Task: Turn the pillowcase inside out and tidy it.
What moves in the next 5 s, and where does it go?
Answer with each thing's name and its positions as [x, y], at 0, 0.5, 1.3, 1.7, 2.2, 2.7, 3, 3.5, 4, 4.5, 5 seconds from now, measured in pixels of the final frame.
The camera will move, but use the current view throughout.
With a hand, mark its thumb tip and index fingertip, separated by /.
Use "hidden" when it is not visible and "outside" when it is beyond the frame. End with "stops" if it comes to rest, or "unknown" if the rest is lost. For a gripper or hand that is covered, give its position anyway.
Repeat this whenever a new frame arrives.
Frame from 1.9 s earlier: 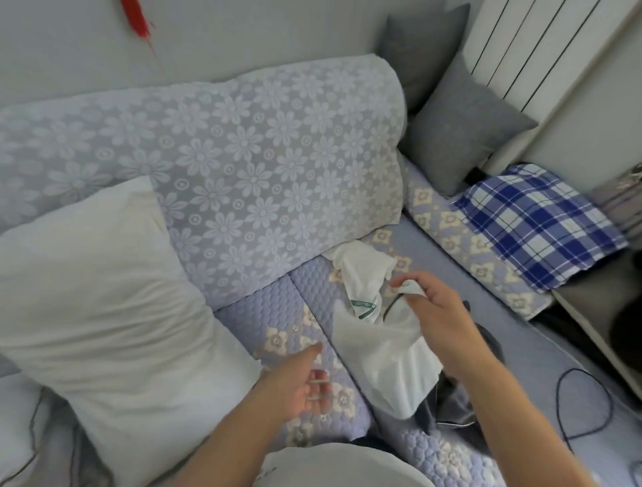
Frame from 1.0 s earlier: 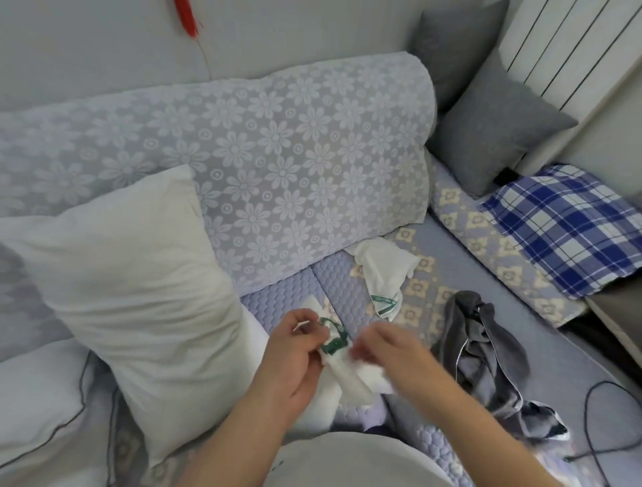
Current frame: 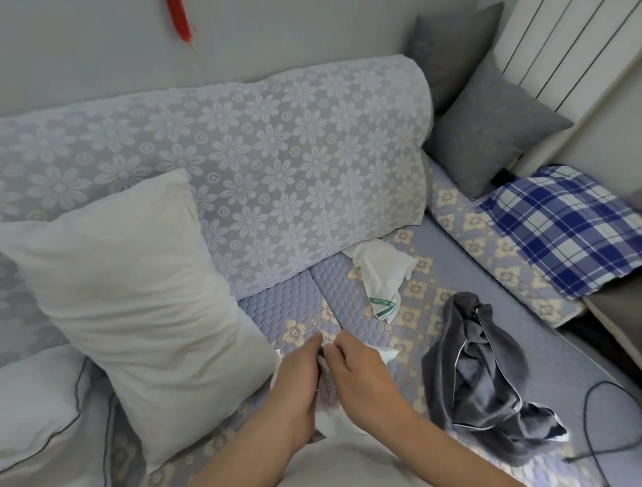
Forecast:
white mesh laundry bag with green zipper: [329, 394] [318, 379] [285, 293] [303, 314] stops
dark gray zippered pillowcase: [475, 367] [475, 367] [475, 367] [475, 367] [593, 322] outside [629, 359] outside [502, 302] [465, 338] [475, 323]
left hand: [323, 338]/[346, 356] [283, 307]/[293, 317] [236, 251]/[224, 253] [361, 396]/[365, 398] [412, 375]/[416, 378] [444, 376]/[450, 379] [526, 342]/[500, 312] [514, 273]/[524, 262] [607, 217]/[603, 236] [500, 234]/[533, 246] [566, 243]/[584, 258]
right hand: [328, 341]/[337, 364] [386, 388]/[393, 403] [357, 349]/[350, 345] [526, 482]/[522, 482] [526, 409]/[518, 407] [553, 360]/[544, 354] outside/[635, 294] outside outside/[612, 245] [539, 344]/[540, 350] [524, 383]/[497, 356]

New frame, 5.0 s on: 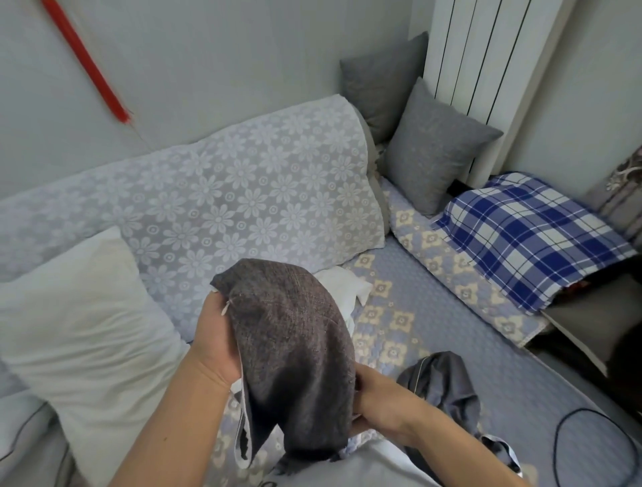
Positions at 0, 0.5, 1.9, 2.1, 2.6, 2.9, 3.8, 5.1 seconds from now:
dark gray zippered pillowcase: [291, 351] [382, 360] [459, 340] [478, 352] [374, 339] [332, 335] [357, 358] [357, 380]
left hand: [248, 277]/[276, 289] [278, 321]/[278, 319] [398, 360]/[404, 309] [393, 347]/[398, 347] [338, 289]/[362, 281] [340, 290]/[358, 254] [364, 276]/[366, 286] [385, 314]/[374, 322]
right hand: [338, 411]/[317, 383] [410, 302]/[401, 317] [485, 210]/[460, 226] [524, 209]/[501, 225] [468, 263]/[470, 243] [373, 324]/[373, 324] [376, 293]/[366, 298] [388, 326]/[391, 315]

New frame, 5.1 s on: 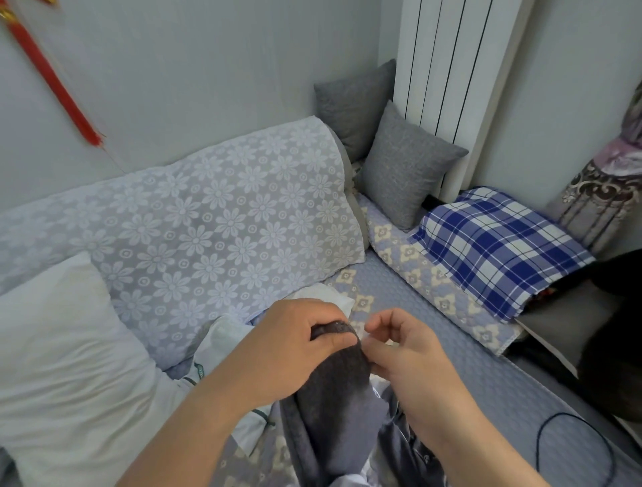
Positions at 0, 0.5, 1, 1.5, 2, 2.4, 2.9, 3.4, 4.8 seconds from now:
white mesh laundry bag with green zipper: [326, 297] [326, 297] [326, 297] [326, 297] [326, 297] [326, 297] [303, 297] [221, 232] [362, 342]
dark gray zippered pillowcase: [334, 402] [334, 388] [441, 360] [383, 435] [316, 388] [331, 404] [384, 420] [338, 387] [359, 422]
left hand: [356, 333]/[346, 341] [290, 309]/[295, 313] [379, 383]/[363, 379] [361, 393]/[342, 394] [316, 374]/[323, 379] [292, 387]/[298, 375] [313, 354]/[313, 356] [219, 336]/[228, 318] [302, 308]/[314, 261]
right hand: [361, 344]/[363, 334] [421, 369]/[412, 359] [382, 362]/[377, 362] [469, 390]/[460, 382] [315, 444]/[327, 353] [354, 398]/[347, 382] [384, 424]/[379, 414] [342, 380]/[344, 384] [346, 270]/[332, 292]

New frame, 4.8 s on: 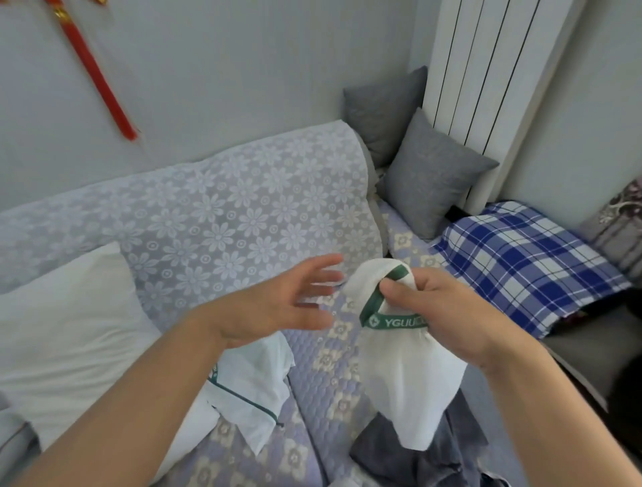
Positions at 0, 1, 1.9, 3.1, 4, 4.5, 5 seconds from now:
white mesh laundry bag with green zipper: [406, 362] [315, 394] [325, 414] [348, 400] [319, 417] [318, 390] [304, 374]
dark gray zippered pillowcase: [411, 452] [411, 452] [411, 452] [411, 452] [418, 386] [423, 294] [399, 336]
left hand: [333, 317]/[346, 269] [302, 327]/[316, 329] [307, 332]/[323, 352] [321, 355]/[324, 364] [278, 410]/[287, 414] [315, 359]/[337, 348] [309, 339]/[309, 333]
right hand: [381, 281]/[366, 303] [335, 352]/[346, 347] [333, 348]/[324, 354] [350, 376]/[364, 329] [424, 411]/[425, 415] [442, 333]/[421, 315] [430, 298]/[427, 308]

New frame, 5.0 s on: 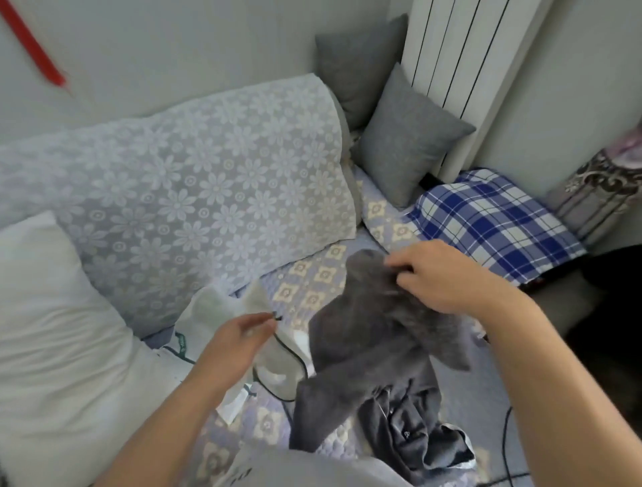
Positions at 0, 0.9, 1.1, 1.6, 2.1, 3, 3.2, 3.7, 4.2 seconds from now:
white mesh laundry bag with green zipper: [271, 356] [356, 372] [320, 417] [295, 409] [270, 406] [337, 311] [300, 337] [321, 381] [286, 378]
dark gray zippered pillowcase: [371, 336] [373, 303] [324, 338] [346, 342] [441, 351] [315, 411] [362, 367] [371, 389] [320, 384]
left hand: [277, 319]/[276, 312] [315, 299]/[333, 306] [289, 295]/[310, 295] [309, 318]/[332, 312] [230, 325]/[228, 332] [341, 305]/[337, 309] [304, 296]/[310, 296] [305, 294]/[301, 310] [281, 276]/[293, 295]
right hand: [405, 274]/[402, 286] [475, 247]/[440, 253] [388, 398]/[362, 370] [321, 388]/[351, 293] [447, 343]/[446, 335] [317, 348]/[320, 318] [359, 331]/[342, 329] [380, 362]/[372, 353] [315, 411]/[325, 417]

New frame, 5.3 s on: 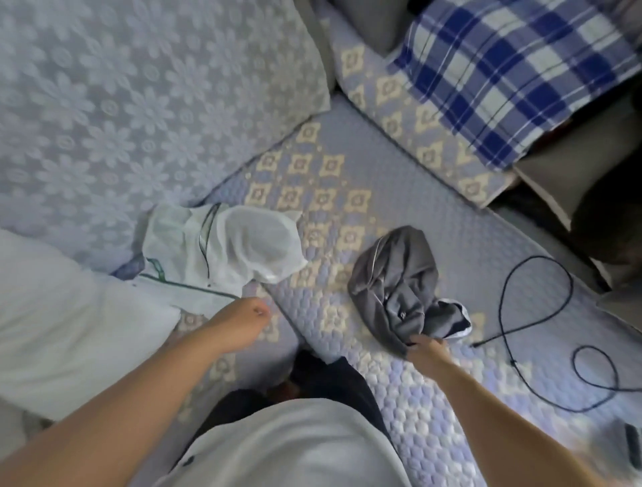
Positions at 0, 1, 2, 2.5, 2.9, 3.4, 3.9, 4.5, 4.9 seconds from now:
dark gray zippered pillowcase: [401, 291] [479, 299] [360, 373] [297, 377] [230, 367] [223, 356] [235, 412] [299, 361] [276, 369]
left hand: [269, 312]/[274, 312] [433, 338]/[425, 288] [359, 378]/[348, 275] [249, 253]/[290, 257] [215, 259]/[260, 253] [151, 275]/[203, 261] [222, 409]/[269, 360] [299, 355]/[317, 328] [282, 333]/[304, 307]
right hand: [413, 356]/[408, 350] [607, 237]/outside [352, 258]/[328, 287] [372, 300]/[364, 312] [285, 355]/[283, 277] [298, 301]/[308, 263] [289, 224]/[301, 264] [319, 209]/[305, 243] [334, 255]/[340, 284]

